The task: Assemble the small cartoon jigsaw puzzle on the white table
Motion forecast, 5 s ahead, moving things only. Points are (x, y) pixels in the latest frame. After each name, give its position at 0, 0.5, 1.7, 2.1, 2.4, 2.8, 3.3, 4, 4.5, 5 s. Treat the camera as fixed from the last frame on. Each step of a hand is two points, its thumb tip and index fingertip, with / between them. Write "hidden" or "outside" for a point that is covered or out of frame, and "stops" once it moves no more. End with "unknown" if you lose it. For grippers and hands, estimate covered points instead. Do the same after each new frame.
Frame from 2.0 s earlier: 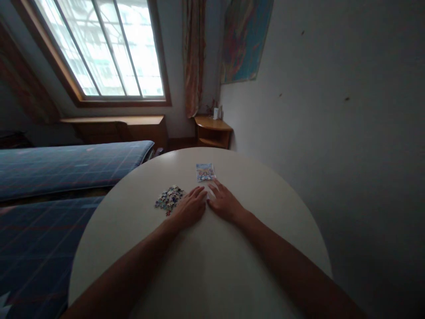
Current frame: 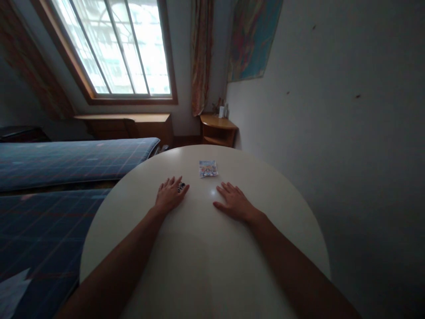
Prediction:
pile of jigsaw puzzle pieces: (177, 189) (207, 204) (204, 202) stops
left hand: (188, 187)/(183, 179) (213, 209)/(215, 194) (200, 202)/(200, 204) (196, 196)/(197, 197) (195, 194)/(195, 194) (194, 191)/(193, 191) (189, 190)/(190, 190) (182, 191)/(184, 192) (197, 199)/(197, 198) (197, 201)/(199, 200)
right hand: (213, 203)/(217, 188) (217, 205)/(216, 190) (224, 199)/(219, 195) (222, 199)/(219, 198) (222, 197)/(221, 195) (218, 202)/(218, 201) (225, 201)/(223, 201) (215, 200)/(213, 198) (221, 193)/(217, 190) (213, 200)/(207, 196)

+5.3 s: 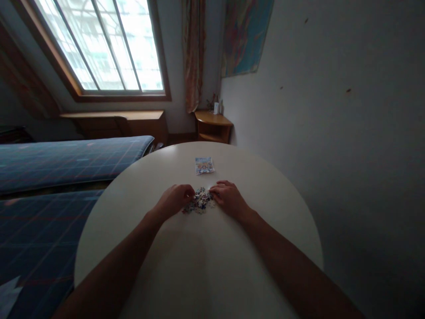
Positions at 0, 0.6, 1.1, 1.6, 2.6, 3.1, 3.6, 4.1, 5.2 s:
left hand: (192, 198)/(194, 197) (180, 188)/(182, 188) (179, 188)/(180, 190) (193, 193)/(192, 195) (187, 198)/(188, 197) (186, 199)/(187, 199) (184, 195)/(188, 198) (181, 199)/(188, 195) (194, 200)/(197, 201)
right hand: (213, 195)/(208, 193) (212, 192)/(210, 190) (217, 188)/(213, 187) (207, 196)/(201, 193) (208, 197)/(204, 195) (206, 201)/(202, 197) (204, 205)/(200, 203) (204, 205)/(200, 205) (199, 204)/(198, 200)

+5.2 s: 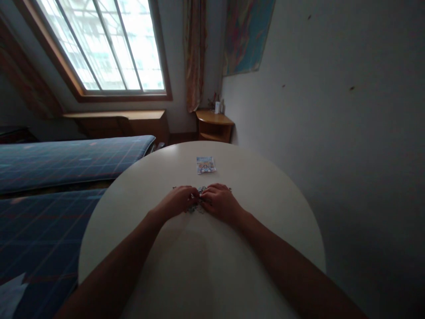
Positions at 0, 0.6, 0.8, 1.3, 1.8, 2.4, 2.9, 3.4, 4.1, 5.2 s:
pile of jigsaw puzzle pieces: (199, 199) (200, 199) (199, 199) (199, 200) (200, 201) (203, 198) (202, 199) (202, 198) (204, 197) (207, 197)
left hand: (195, 199)/(199, 200) (192, 198)/(198, 199) (193, 197)/(198, 198) (194, 196)/(198, 197) (199, 194)/(200, 193) (192, 189)/(195, 189) (196, 191)/(197, 193) (198, 198)/(202, 198) (199, 197)/(204, 197) (206, 202)/(210, 200)
right hand: (201, 203)/(199, 199) (205, 199)/(204, 199) (203, 200)/(203, 197) (203, 199)/(201, 198) (203, 197)/(202, 195) (224, 184)/(224, 186) (209, 196)/(207, 194) (203, 201)/(201, 196) (212, 198)/(207, 188) (210, 195)/(209, 191)

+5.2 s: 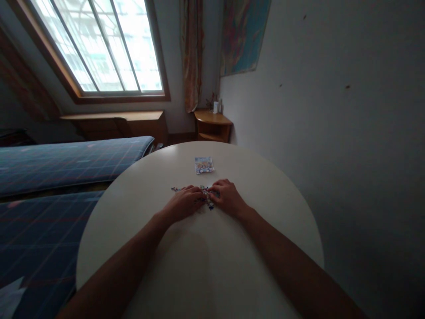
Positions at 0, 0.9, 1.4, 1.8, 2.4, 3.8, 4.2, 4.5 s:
left hand: (204, 202)/(209, 200) (193, 192)/(195, 191) (205, 201)/(207, 200) (198, 192)/(199, 193) (200, 213)/(200, 208) (197, 216)/(198, 215) (196, 213)/(197, 213) (202, 212)/(202, 213)
right hand: (209, 195)/(207, 191) (205, 195)/(206, 194) (213, 190)/(213, 189) (211, 200)/(208, 197) (209, 200)/(207, 199) (217, 201)/(218, 202) (218, 197)/(216, 196) (218, 197)/(216, 196)

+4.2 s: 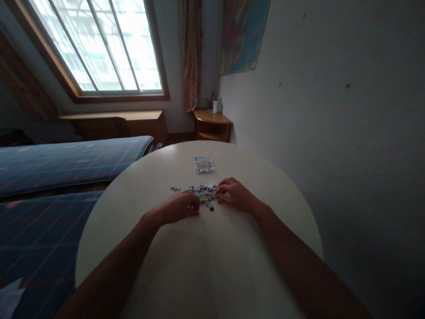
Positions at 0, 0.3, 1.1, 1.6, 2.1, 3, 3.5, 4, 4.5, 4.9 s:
pile of jigsaw puzzle pieces: (205, 195) (205, 195) (199, 192) (198, 193) (200, 195) (193, 199) (195, 196) (199, 187) (198, 192) (194, 188)
left hand: (195, 212)/(197, 212) (201, 212)/(202, 213) (183, 209)/(182, 205) (191, 216)/(189, 209) (191, 215)/(192, 212) (180, 188)/(180, 181) (191, 185)/(193, 175) (200, 204)/(195, 179) (193, 182)/(195, 174) (191, 195)/(189, 179)
right hand: (218, 196)/(216, 195) (218, 196)/(216, 196) (192, 214)/(188, 211) (202, 205)/(197, 206) (210, 207)/(208, 208) (195, 220)/(200, 188) (186, 205)/(193, 183) (199, 196)/(198, 179) (192, 204)/(197, 179) (191, 194)/(192, 177)

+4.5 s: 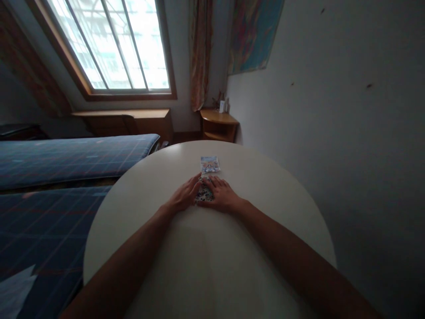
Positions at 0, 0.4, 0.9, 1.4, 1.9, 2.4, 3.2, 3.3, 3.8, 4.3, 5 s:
light blue puzzle piece: hidden hidden hidden hidden hidden (188, 188) (206, 206) stops
left hand: (200, 182)/(201, 174) (197, 195)/(195, 179) (199, 196)/(196, 177) (184, 187)/(185, 181) (187, 197)/(187, 193) (188, 189)/(189, 187) (205, 204)/(206, 206) (205, 204)/(206, 206) (182, 187)/(183, 185) (191, 185)/(192, 181) (189, 185)/(192, 182)
right hand: (198, 205)/(203, 179) (197, 194)/(198, 177) (212, 197)/(215, 178) (225, 200)/(225, 184) (228, 198)/(227, 186) (227, 197)/(226, 185) (215, 209)/(212, 203) (214, 211)/(210, 206) (212, 214)/(209, 213) (214, 209)/(210, 204) (214, 208)/(211, 204)

